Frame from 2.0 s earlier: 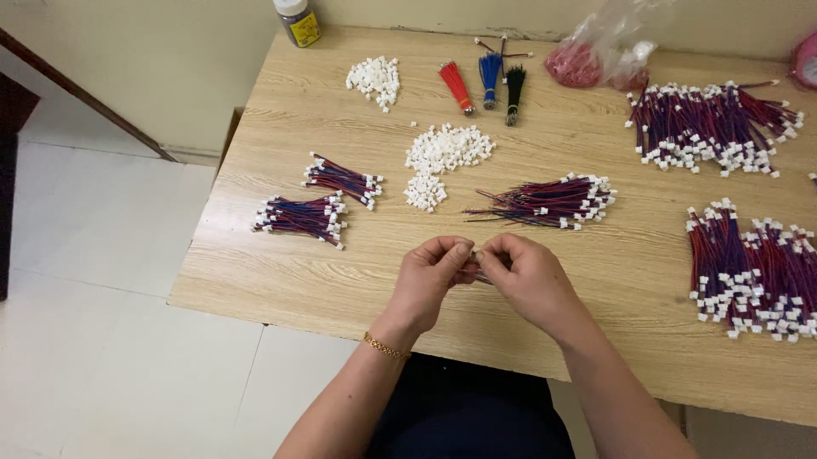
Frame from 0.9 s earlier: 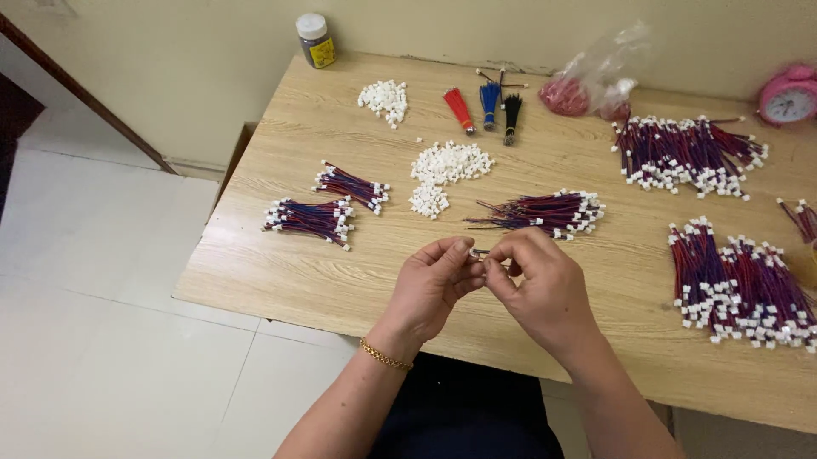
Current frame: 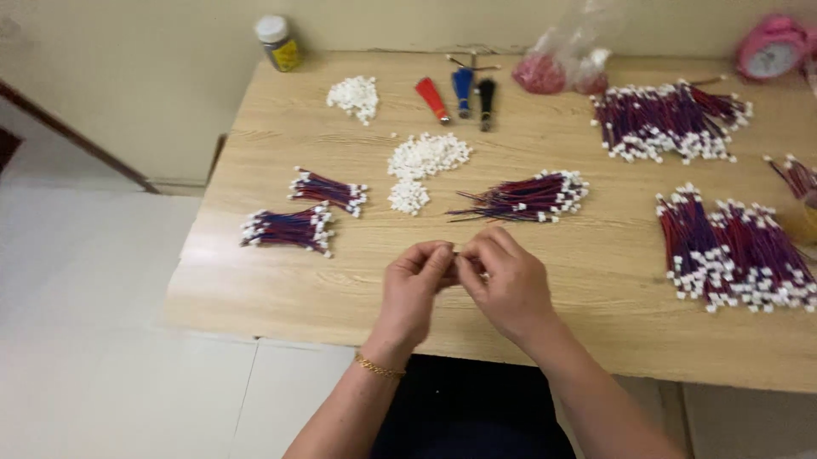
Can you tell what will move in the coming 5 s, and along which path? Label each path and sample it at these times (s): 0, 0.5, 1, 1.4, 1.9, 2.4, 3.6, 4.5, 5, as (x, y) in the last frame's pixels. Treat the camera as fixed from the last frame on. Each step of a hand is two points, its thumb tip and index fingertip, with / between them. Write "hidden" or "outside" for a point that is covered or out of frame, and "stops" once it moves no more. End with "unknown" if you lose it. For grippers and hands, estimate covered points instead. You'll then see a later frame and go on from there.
red and blue wire set with white plug: (462, 259) (453, 245) (451, 233) stops
red and blue wire set with white plug: hidden (502, 212) (498, 205) (499, 199) (493, 205) (497, 197) (466, 210) (455, 226) (465, 213)
left hand: (445, 250)/(451, 247) (415, 249)/(415, 243) (447, 234)/(441, 213) (493, 205)/(502, 201) (448, 218)/(451, 218) (475, 195)/(483, 184) (442, 210)/(450, 216) (428, 227)/(434, 223) (420, 220)/(416, 213)
right hand: (461, 256)/(466, 260) (528, 216)/(529, 207) (526, 203)/(528, 191) (507, 198)/(505, 188) (538, 201)/(532, 191) (511, 198)/(504, 189) (481, 214)/(476, 218) (459, 224)/(457, 225) (465, 218)/(466, 220)

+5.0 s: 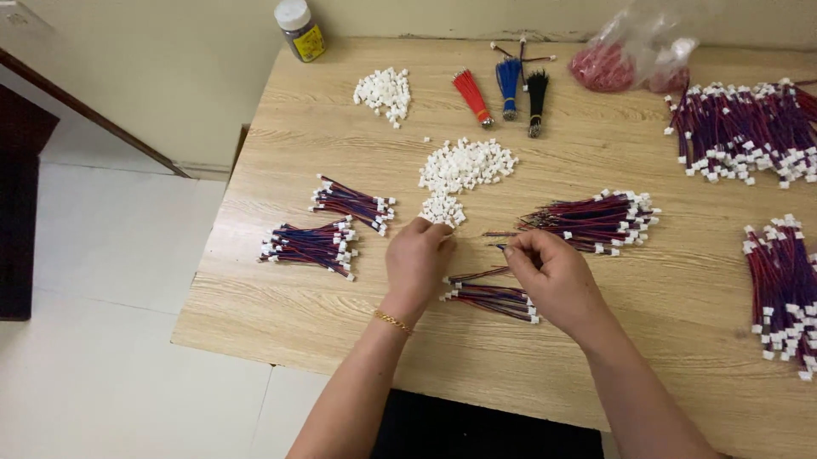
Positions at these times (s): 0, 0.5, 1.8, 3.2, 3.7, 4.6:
left hand: (454, 243)/(449, 235) (451, 243)/(452, 241) (485, 232)/(499, 223) (485, 236)/(498, 227) stops
right hand: (510, 256)/(509, 256) (508, 255)/(506, 257) (520, 248)/(523, 252) (519, 246)/(526, 253) (513, 250)/(514, 254) (519, 250)/(524, 260)

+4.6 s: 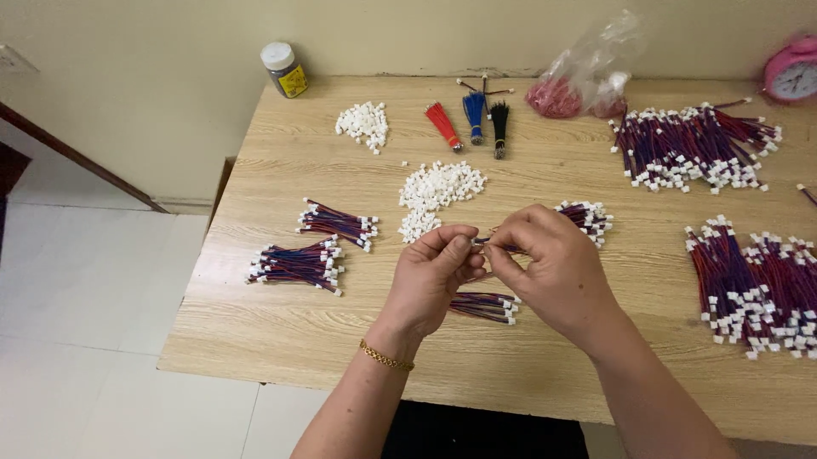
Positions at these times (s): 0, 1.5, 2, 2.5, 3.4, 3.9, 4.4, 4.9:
red and blue wire set with white plug: (493, 245) (474, 284) (476, 284) (476, 284) (476, 284) (476, 284) (476, 284) hidden
red and blue wire set with white plug: hidden (503, 246) (502, 237) (505, 242) (477, 260) stops
left hand: (464, 238)/(474, 233) (448, 282)/(452, 273) (465, 272)/(470, 263) (504, 253)/(513, 244) (471, 263)/(471, 262) (463, 253)/(464, 255) stops
right hand: (487, 244)/(492, 252) (532, 253)/(535, 243) (531, 250)/(529, 238) (517, 238)/(509, 222) (486, 259)/(482, 262) (493, 257)/(489, 266) (496, 253)/(489, 259) (488, 253)/(486, 255)

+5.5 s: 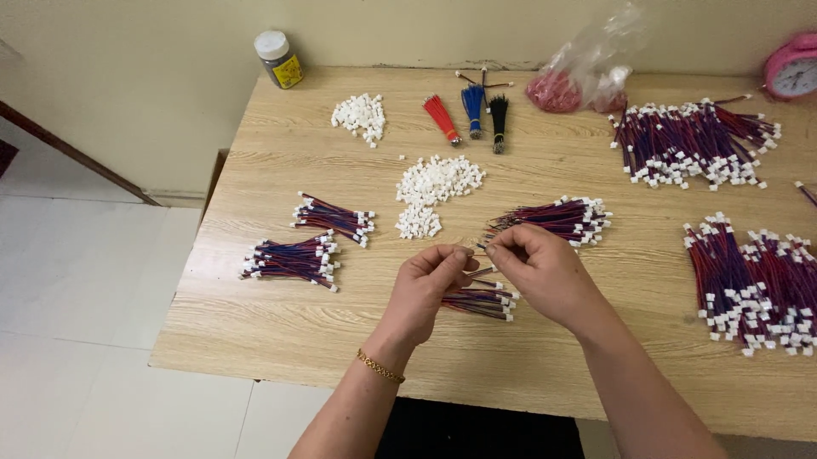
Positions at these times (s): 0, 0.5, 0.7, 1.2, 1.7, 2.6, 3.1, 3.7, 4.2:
red and blue wire set with white plug: (485, 249) (479, 254) (480, 253) (480, 253) (477, 259) stops
right hand: (492, 247)/(490, 251) (487, 254)/(487, 258) (489, 252)/(489, 258) (491, 256)/(489, 259) (486, 260)/(486, 263) (476, 255)/(468, 258) (482, 258)/(476, 258) (485, 257)/(481, 262) (484, 257)/(480, 265)

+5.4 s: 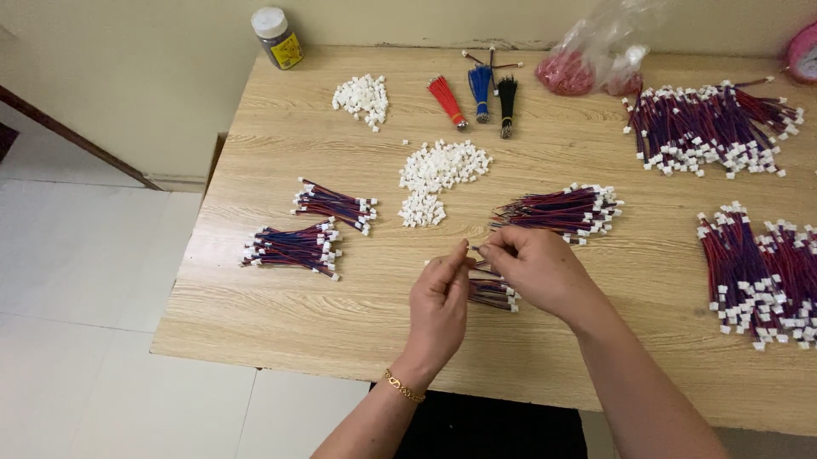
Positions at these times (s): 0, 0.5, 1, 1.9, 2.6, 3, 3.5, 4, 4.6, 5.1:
red and blue wire set with white plug: (479, 249) (487, 252) (483, 250) (479, 272) stops
left hand: (463, 267)/(467, 242) (427, 241)/(421, 220) (413, 227)/(406, 224) (454, 273)/(460, 262) stops
right hand: (490, 250)/(485, 258) (490, 257)/(490, 257) (489, 253)/(487, 260) (484, 276)/(486, 287) (482, 273)/(484, 282) stops

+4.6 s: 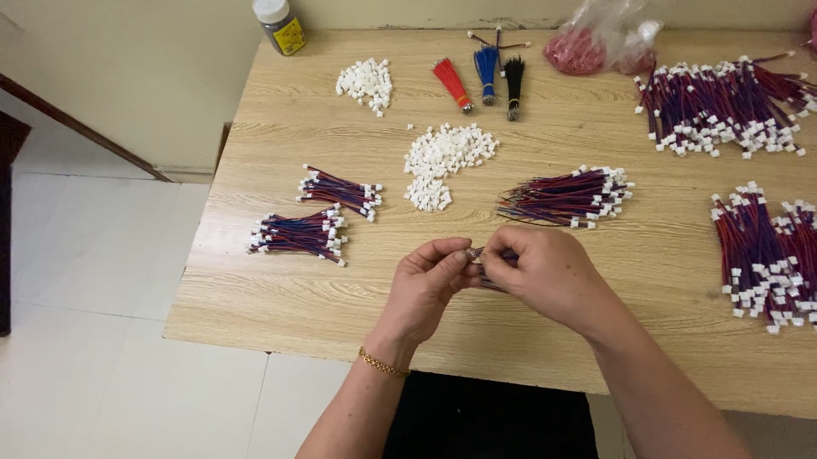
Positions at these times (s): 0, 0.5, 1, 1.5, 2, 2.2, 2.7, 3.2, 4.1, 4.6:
small white connector housing: (470, 252) (470, 253) (469, 250) (469, 248) (466, 250) (467, 249) (470, 254) (472, 252) (438, 256) hidden
left hand: (463, 255)/(469, 244) (465, 256)/(470, 245) (462, 252)/(468, 242) (463, 250)/(466, 241) (459, 252)/(465, 243) (462, 251)/(467, 243) (462, 253)/(467, 246) (465, 254)/(470, 245) (433, 265)/(436, 253) (472, 288)/(473, 259)
right hand: (486, 260)/(488, 263) (485, 259)/(487, 261) (486, 251)/(483, 260) (481, 251)/(480, 254) (482, 248)/(484, 258) (482, 250)/(486, 256) (479, 261)/(487, 266) (480, 254)/(486, 259) (577, 245)/(584, 227) (566, 229)/(569, 222)

